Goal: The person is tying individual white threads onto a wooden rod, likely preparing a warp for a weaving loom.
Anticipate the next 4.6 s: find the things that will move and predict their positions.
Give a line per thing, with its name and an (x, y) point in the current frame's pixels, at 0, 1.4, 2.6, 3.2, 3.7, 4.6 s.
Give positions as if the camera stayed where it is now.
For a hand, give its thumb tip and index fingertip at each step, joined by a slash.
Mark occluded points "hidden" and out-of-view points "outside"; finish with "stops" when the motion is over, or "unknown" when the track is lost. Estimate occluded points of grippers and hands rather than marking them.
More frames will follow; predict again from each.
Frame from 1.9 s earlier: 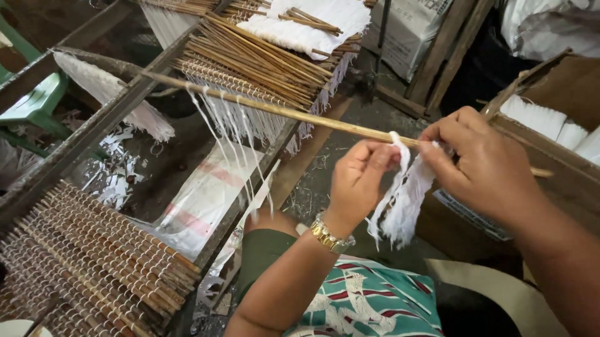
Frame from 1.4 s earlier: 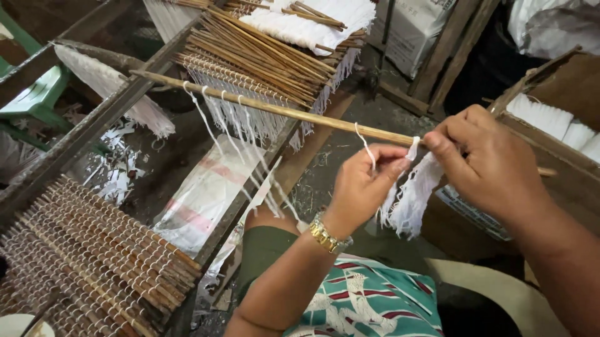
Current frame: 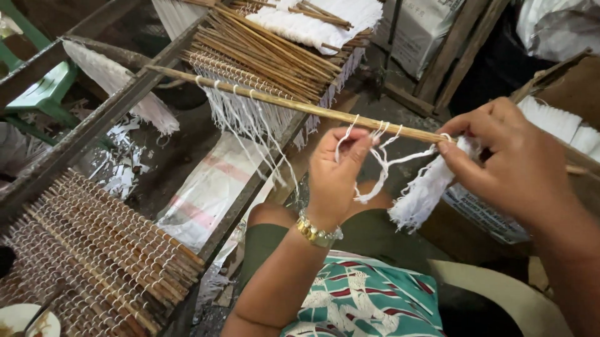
wooden rod: (356, 120) (329, 94) hidden (295, 116) (284, 109) (284, 112)
bundle of white threads: (427, 187) (432, 188) hidden (404, 197) (420, 183) (428, 191)
left hand: (367, 141)/(365, 135) (362, 117)/(366, 135) (312, 188)/(319, 196) (401, 138)/(417, 134) (392, 140)/(407, 134) (423, 164)/(425, 158)
right hand: (444, 146)/(442, 138) (453, 128)/(459, 120) unknown

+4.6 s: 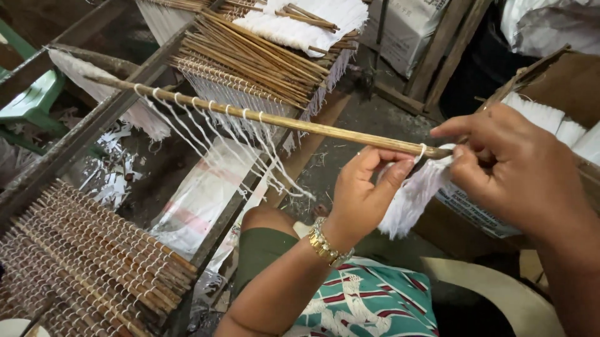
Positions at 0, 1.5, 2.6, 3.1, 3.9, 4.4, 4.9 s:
wooden rod: (272, 119) (242, 114) (249, 104) (253, 98) (278, 82) (313, 79) (339, 77)
bundle of white threads: (415, 192) (414, 174) (421, 195) (422, 181) (411, 187) (440, 182) (464, 179)
left hand: (409, 166)/(411, 160) (409, 168)/(406, 147) (412, 166)/(412, 156) (369, 146)/(370, 136) (297, 110)/(307, 122) (279, 106)/(291, 122) (339, 208)/(341, 212)
right hand: (467, 157)/(438, 137) (441, 150)/(431, 139) (425, 148)/(449, 149) (440, 142)/(443, 128) (448, 129)/(438, 125) unknown

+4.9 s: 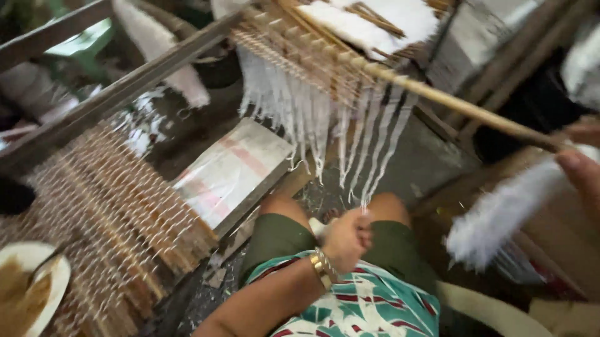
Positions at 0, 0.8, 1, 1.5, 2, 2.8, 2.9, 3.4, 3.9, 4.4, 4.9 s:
wooden rod: (398, 81) (325, 106) (312, 102) (308, 89) (313, 78) (308, 75) (312, 85) (319, 81) (339, 84) (345, 86) (380, 89)
bundle of white threads: (506, 211) (477, 216) (469, 215) (463, 212) (461, 219) (461, 216) (463, 215) (460, 208) (468, 208) (468, 192) (484, 210)
left hand: (366, 211)/(368, 216) (466, 187)/(465, 180) (473, 186)/(473, 181) (434, 158)/(444, 162) (469, 173)/(469, 162) (465, 173)/(469, 170) (443, 160)/(451, 149) (445, 162)/(450, 159) (427, 141)/(436, 155) (396, 123)/(406, 144) (388, 210)/(387, 215)
right hand: (566, 158)/(554, 159) (512, 178)/(509, 176) (486, 180)/(507, 178) (519, 172)/(508, 165) (517, 176)/(510, 165) (505, 176)/(509, 157) (511, 179)/(505, 152) (508, 178)/(507, 147) (510, 167)/(501, 150) (506, 159)/(507, 150) (534, 146)/(531, 131)

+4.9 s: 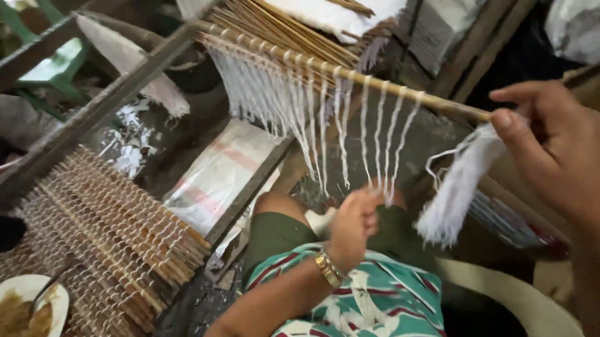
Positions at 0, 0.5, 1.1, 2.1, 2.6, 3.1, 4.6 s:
wooden rod: (342, 73) (305, 74) (274, 70) (260, 88) (232, 99) (142, 97) (157, 74)
bundle of white threads: (459, 183) (429, 180) (440, 174) (435, 186) (427, 185) (522, 180) (389, 232)
left hand: (374, 194)/(373, 199) (410, 131)/(419, 137) (422, 136)/(430, 129) (416, 148)/(426, 140) (408, 146)/(420, 138) (278, 129)/(296, 122) (326, 123)/(332, 111)
right hand: (500, 111)/(496, 96) (477, 135)/(473, 123) (482, 139)/(469, 124) (464, 148)/(464, 117) (469, 158)/(465, 149) (562, 151)/(564, 145) (387, 125)/(370, 104)

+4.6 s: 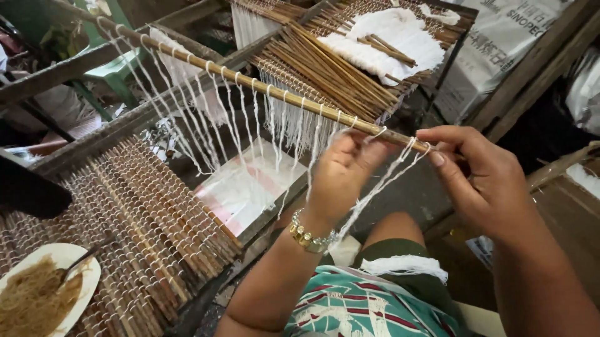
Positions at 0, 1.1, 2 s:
wooden rod: (248, 82) (256, 34) (180, 168)
left hand: (382, 146)/(386, 137) (310, 205)/(318, 221) (337, 235)/(347, 235)
right hand: (436, 155)/(422, 136) (355, 51)/(349, 33) (260, 216)/(246, 199)

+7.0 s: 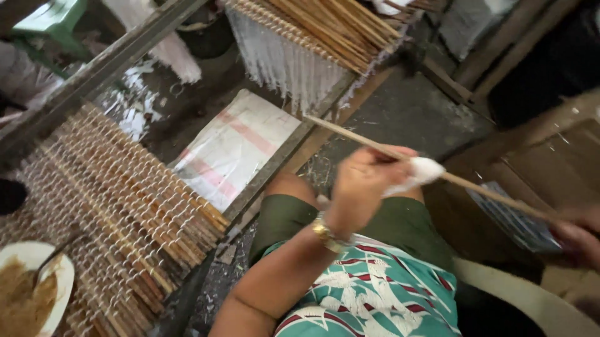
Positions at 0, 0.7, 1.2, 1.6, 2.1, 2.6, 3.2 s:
bundle of white threads: (417, 173) (501, 205) (509, 219) (501, 214) (505, 223) (492, 211) (485, 222)
wooden rod: (441, 174) (472, 145) (494, 161) (491, 164) (473, 156) (473, 151) (467, 161)
left hand: (410, 170)/(411, 153) (372, 100)/(378, 102) (507, 188)/(509, 175) (512, 197)/(516, 192) (505, 203)/(506, 198) (493, 183)/(497, 180) (507, 197)/(510, 191)
right hand: (560, 226)/(552, 222) (561, 195)/(548, 164) (542, 185)/(535, 177) (534, 185)/(526, 184) (522, 188)/(520, 186) (518, 185)/(520, 180) (509, 193)/(516, 183)

